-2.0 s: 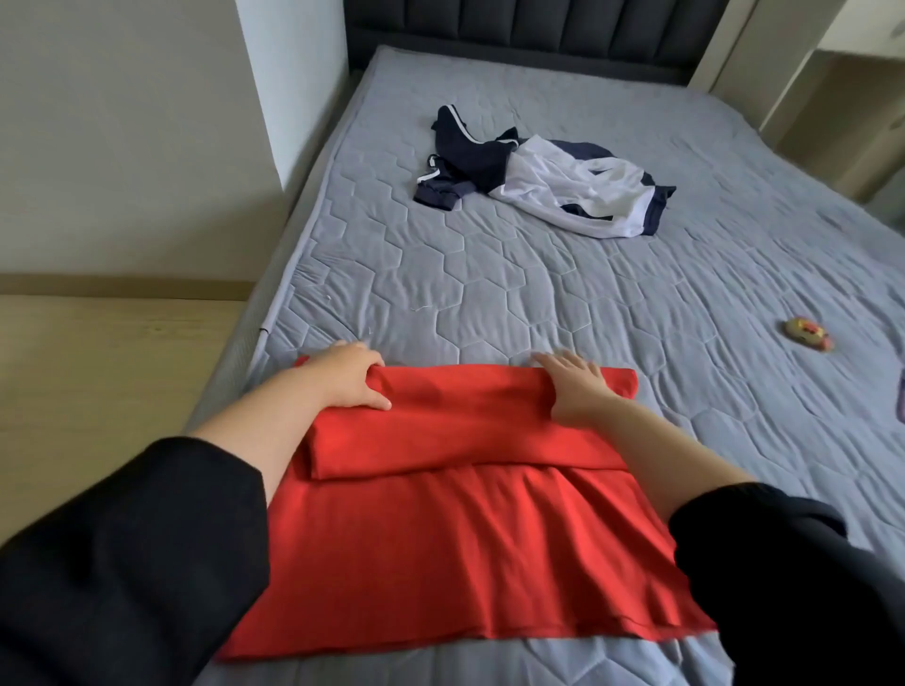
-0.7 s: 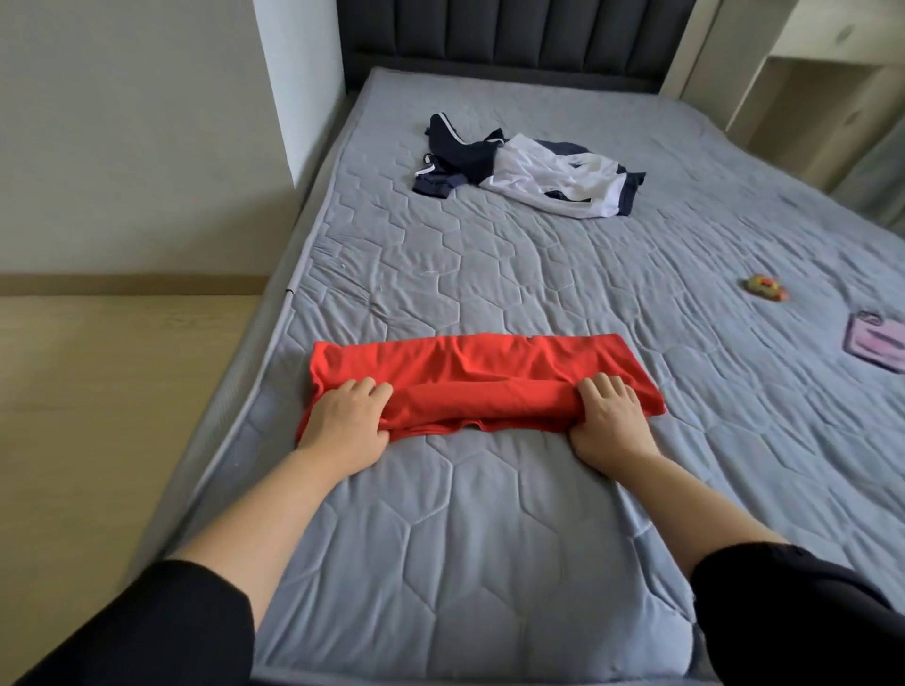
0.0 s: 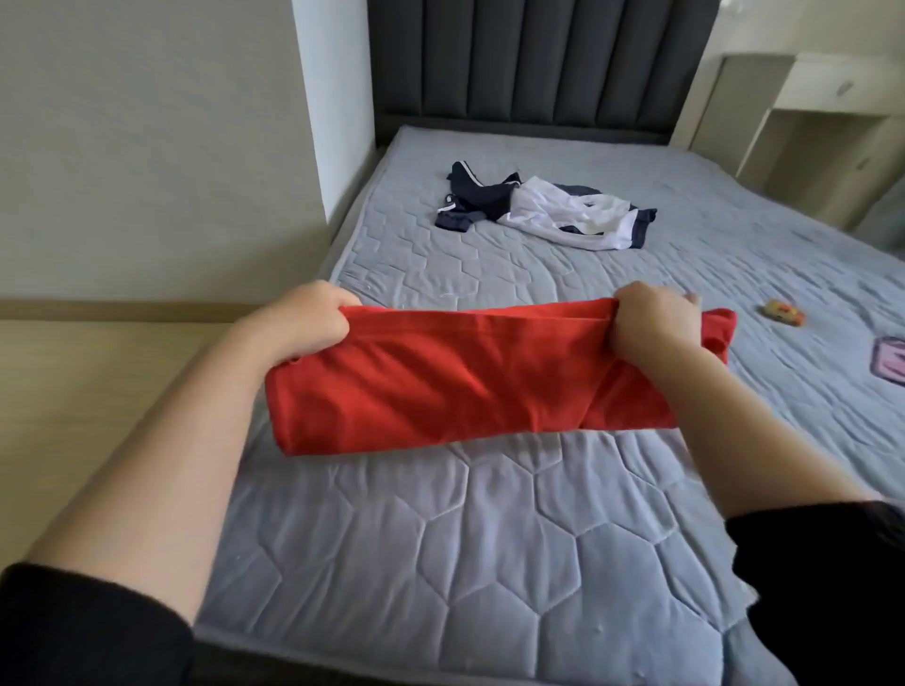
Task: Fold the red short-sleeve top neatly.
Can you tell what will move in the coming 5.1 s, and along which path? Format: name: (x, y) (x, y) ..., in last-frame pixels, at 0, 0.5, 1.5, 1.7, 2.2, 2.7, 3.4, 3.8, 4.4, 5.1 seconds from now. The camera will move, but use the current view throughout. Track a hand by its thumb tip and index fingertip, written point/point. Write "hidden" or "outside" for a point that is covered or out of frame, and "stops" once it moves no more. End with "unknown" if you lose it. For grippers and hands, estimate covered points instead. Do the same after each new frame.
red short-sleeve top: (488, 376) (474, 409) (476, 414) (465, 413) (466, 410) (455, 412) (466, 414) (466, 414) (486, 382) (473, 432)
left hand: (331, 329)/(354, 337) (451, 419)/(446, 375) (361, 394)/(339, 382) (355, 393)/(334, 389) (325, 384)/(312, 384) (306, 393)/(304, 353) (458, 471)/(463, 406) (380, 458)/(432, 404) (312, 404)/(335, 382) (428, 414)/(428, 384)
right hand: (630, 324)/(621, 321) (612, 386)/(627, 413) (636, 376)/(635, 367) (635, 359)/(629, 363) (648, 353)/(641, 357) (627, 365)/(640, 365) (579, 411)/(586, 383) (503, 466)/(490, 391) (622, 340)/(617, 342) (501, 391)/(508, 373)

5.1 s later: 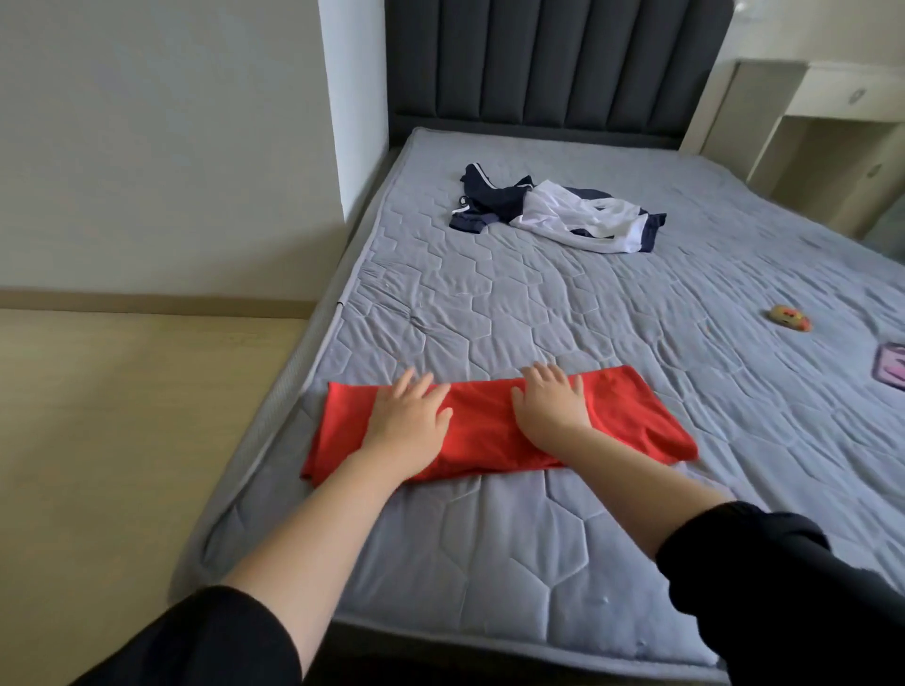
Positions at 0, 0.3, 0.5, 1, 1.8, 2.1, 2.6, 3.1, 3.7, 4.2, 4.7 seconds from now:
red short-sleeve top: (488, 424) (487, 434) (487, 434) (503, 431) (467, 418) (476, 420) (509, 404) (537, 400) (510, 416) (506, 422) (510, 434)
left hand: (447, 406)/(447, 379) (425, 423)/(417, 388) (385, 414)/(330, 377) (361, 439)/(358, 430) (290, 372)/(293, 365) (342, 351)/(348, 342) (469, 416)/(467, 390) (494, 451)/(507, 383) (415, 440)/(455, 389) (458, 377)/(462, 370) (476, 418)/(466, 388)
right hand: (515, 386)/(522, 369) (511, 427)/(515, 398) (500, 411)/(513, 387) (453, 402)/(443, 398) (427, 367)/(421, 359) (434, 382)/(418, 384) (556, 336)/(524, 374) (604, 397)/(605, 387) (582, 445)/(581, 437) (551, 387)/(565, 409) (563, 413)/(583, 432)

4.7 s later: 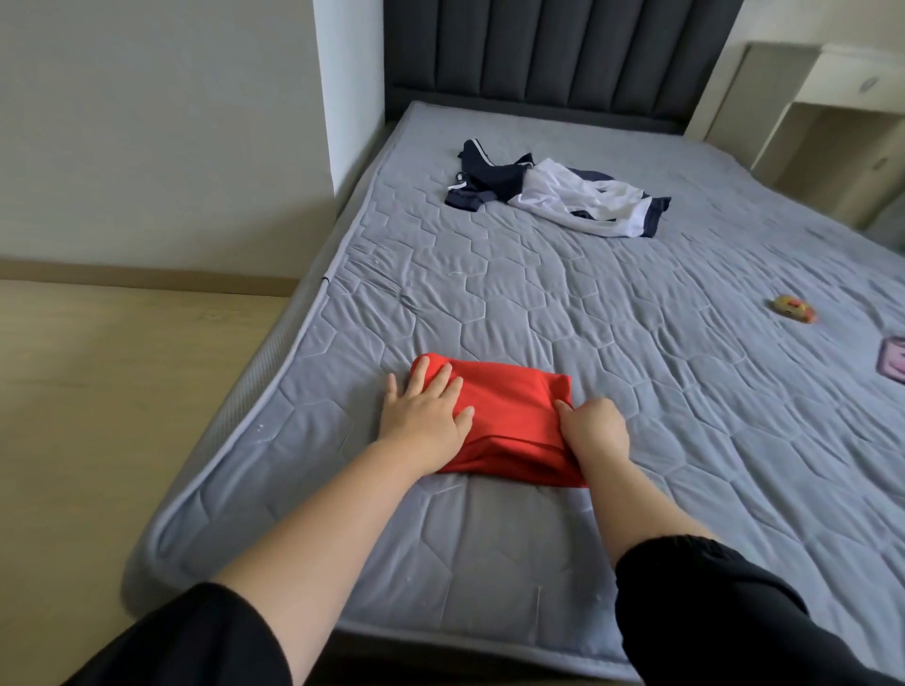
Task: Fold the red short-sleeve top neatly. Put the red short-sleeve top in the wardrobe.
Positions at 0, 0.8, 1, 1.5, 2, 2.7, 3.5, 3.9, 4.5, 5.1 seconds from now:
red short-sleeve top: (502, 420) (508, 414) (511, 365) (380, 434) (416, 408) (442, 338) hidden hidden hidden hidden
left hand: (466, 403)/(456, 371) (504, 426)/(509, 387) (486, 371)/(484, 338) (341, 340)/(370, 375) (382, 387)/(398, 364) (423, 335)/(426, 341) outside unknown
right hand: (558, 400)/(578, 421) (539, 415)/(538, 413) (542, 350)/(543, 336) (465, 325)/(463, 340) (443, 347)/(429, 377) (473, 295)/(476, 299) outside unknown

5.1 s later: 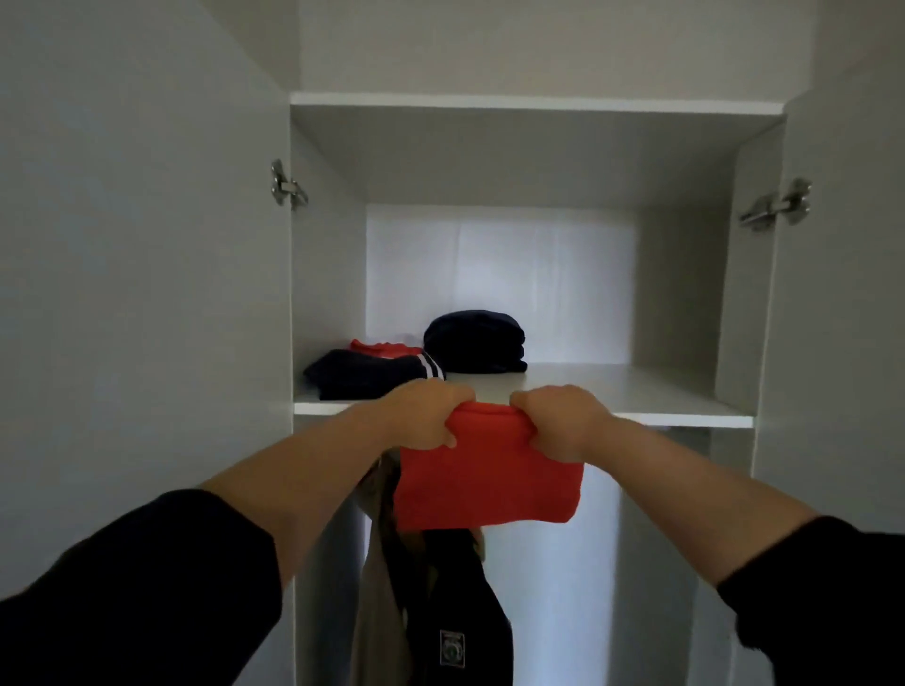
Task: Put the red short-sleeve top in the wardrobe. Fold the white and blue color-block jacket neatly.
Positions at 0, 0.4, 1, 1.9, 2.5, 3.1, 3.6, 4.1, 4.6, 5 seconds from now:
red short-sleeve top: (488, 470) (494, 349) (493, 373) (504, 379) (495, 385) (489, 371) (489, 371) hidden hidden hidden
left hand: (456, 437)/(466, 415) (483, 358)/(496, 349) (494, 357)/(485, 356) (491, 376)/(489, 363) (480, 372)/(474, 363) (499, 375)/(498, 366) (595, 401)/(601, 354) unknown
right hand: (537, 428)/(522, 417) (544, 372)/(532, 354) (522, 384)/(509, 364) (524, 356)/(533, 358) (493, 367)/(494, 358) (522, 367)/(531, 360) (649, 390)/(669, 360) unknown

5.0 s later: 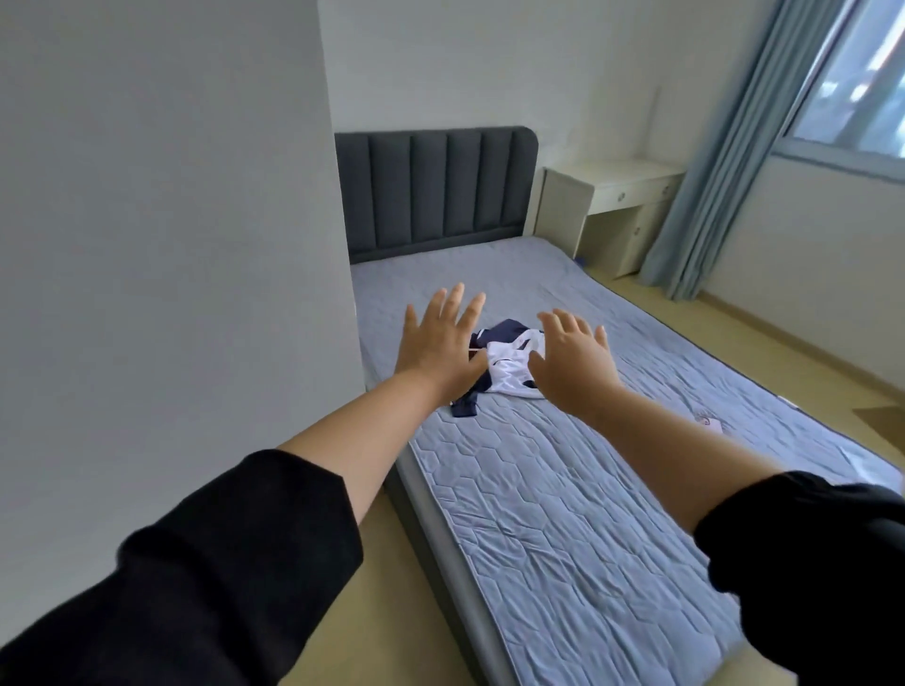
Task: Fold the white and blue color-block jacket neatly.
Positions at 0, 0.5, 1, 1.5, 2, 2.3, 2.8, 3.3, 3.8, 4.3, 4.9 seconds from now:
white and navy jacket: (502, 368) (502, 368) (502, 368) (502, 368) (491, 370) (492, 374) (537, 413) (614, 472) (662, 577) (651, 489) (711, 408)
left hand: (485, 342)/(477, 288) (550, 343)/(530, 317) (464, 390)/(454, 375) (438, 448)/(431, 434) (434, 448)/(429, 440) (446, 438)/(443, 437) (539, 467)/(540, 466) (587, 419)/(604, 411) (702, 499)/(653, 450) (709, 360)/(686, 367) (772, 269)/(753, 261)
right hand: (533, 348)/(540, 312) (592, 352)/(595, 333) (500, 394)/(506, 387) (459, 427)/(465, 409) (457, 432)/(456, 431) (470, 456)/(472, 456) (564, 448)/(553, 445) (620, 464)/(607, 442) (689, 365)/(680, 365) (750, 298)/(716, 315) (806, 360)/(787, 357)

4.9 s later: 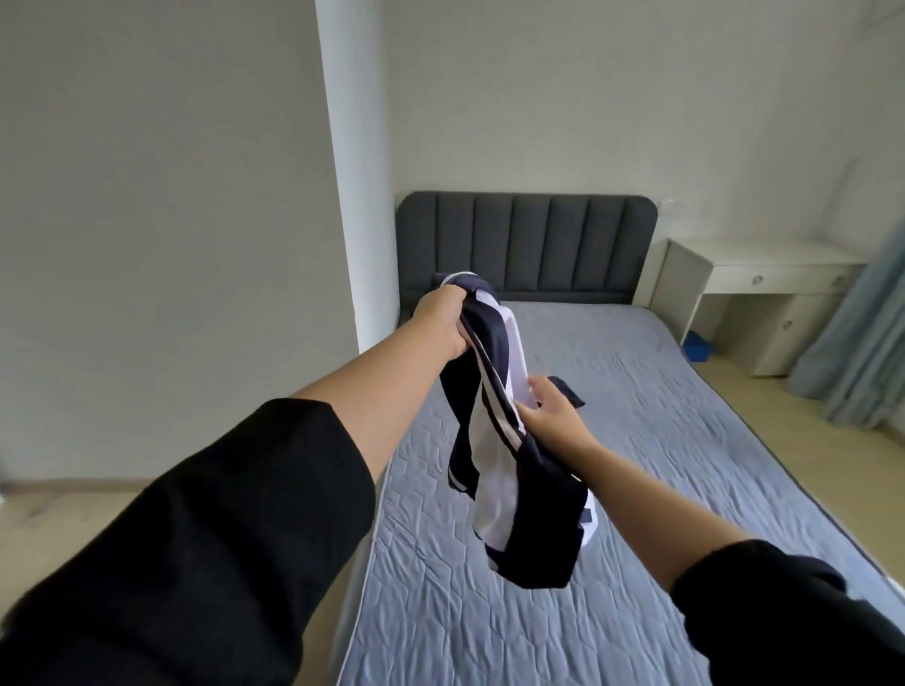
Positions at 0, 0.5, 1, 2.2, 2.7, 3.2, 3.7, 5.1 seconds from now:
white and navy jacket: (509, 453) (436, 453) (435, 510) (423, 515) (379, 545) (414, 530) (439, 508) (422, 508)
left hand: (470, 301)/(471, 294) (418, 309)/(419, 298) (413, 344)/(421, 358) (413, 318)/(445, 325) (381, 344)/(371, 355) (314, 361)/(323, 369) (354, 354)/(362, 363) (327, 437)/(320, 446)
right hand: (498, 395)/(508, 396) (472, 385)/(483, 405) (437, 323)/(436, 318) (449, 392)/(453, 381) (428, 366)/(435, 391) (464, 372)/(464, 378) (502, 354)/(494, 360) (477, 421)/(483, 423)

